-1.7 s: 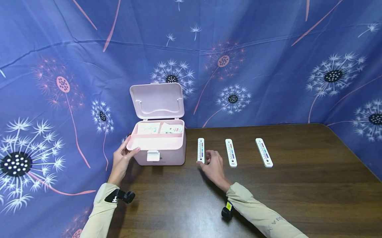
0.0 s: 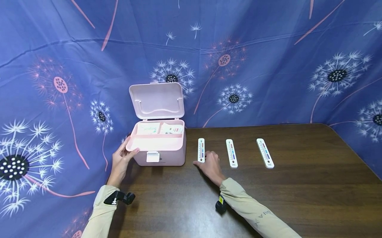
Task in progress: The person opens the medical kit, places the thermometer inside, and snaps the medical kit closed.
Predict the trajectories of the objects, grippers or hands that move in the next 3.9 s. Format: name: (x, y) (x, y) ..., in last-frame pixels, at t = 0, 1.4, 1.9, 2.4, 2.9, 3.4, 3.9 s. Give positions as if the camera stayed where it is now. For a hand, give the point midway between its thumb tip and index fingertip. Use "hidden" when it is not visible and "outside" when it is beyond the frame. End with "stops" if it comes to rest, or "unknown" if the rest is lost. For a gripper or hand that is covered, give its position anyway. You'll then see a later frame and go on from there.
right hand: (202, 162) (211, 162) (213, 161) (215, 160) (216, 159) (218, 157) (218, 155)

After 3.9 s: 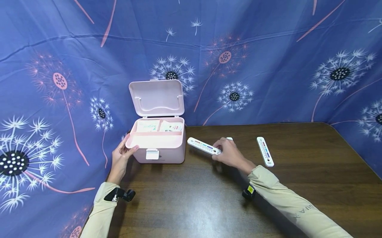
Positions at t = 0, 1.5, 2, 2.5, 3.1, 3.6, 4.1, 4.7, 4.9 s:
white thermometer case: (204, 146) (202, 140) (198, 138) (194, 137) (189, 137) (185, 135) (181, 134) (176, 134) (175, 134)
right hand: (217, 153) (217, 147) (213, 143) (209, 142) (204, 141) (199, 139) (195, 137) (190, 136) (189, 135)

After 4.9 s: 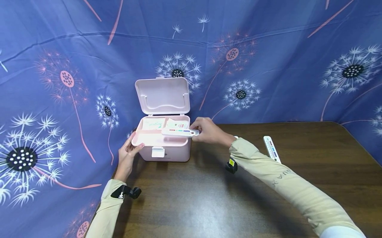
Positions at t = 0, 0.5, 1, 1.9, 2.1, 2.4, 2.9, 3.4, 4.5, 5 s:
white thermometer case: (180, 132) (177, 132) (174, 132) (168, 133) (168, 133) (167, 134) (166, 134) (164, 134) stops
right hand: (195, 134) (190, 133) (186, 133) (180, 134) (180, 134) (179, 135) (179, 135) (178, 135) (179, 138) (179, 138)

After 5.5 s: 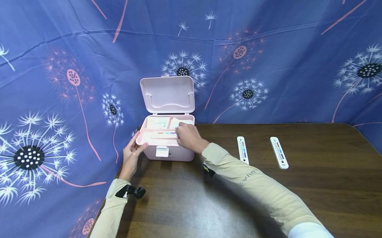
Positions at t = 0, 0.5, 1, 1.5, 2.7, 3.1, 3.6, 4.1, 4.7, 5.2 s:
right hand: (184, 137) (183, 137) (183, 136) (184, 137) (192, 138) (198, 140) (202, 141) (206, 141) (210, 144) (214, 145)

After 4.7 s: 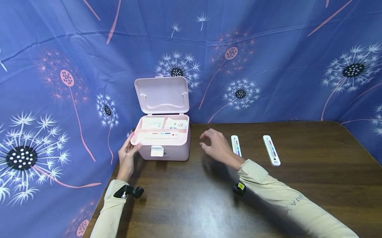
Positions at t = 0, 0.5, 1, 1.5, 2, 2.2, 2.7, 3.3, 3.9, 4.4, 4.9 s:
right hand: (204, 142) (208, 144) (212, 145) (215, 145) (219, 146) (220, 146) (224, 147) (228, 149) (233, 150) (237, 151) (239, 155)

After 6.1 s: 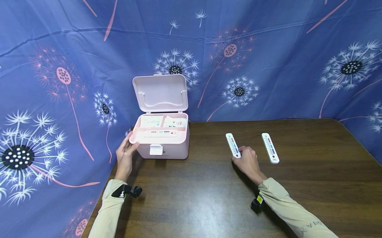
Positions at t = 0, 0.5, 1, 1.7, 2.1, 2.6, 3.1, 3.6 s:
white thermometer case: (233, 145) (232, 146) (227, 145) (222, 143) (220, 142) (215, 142) stops
right hand: (241, 155) (242, 154) (241, 152) (238, 150) (236, 150) (234, 149) (231, 149) (229, 148)

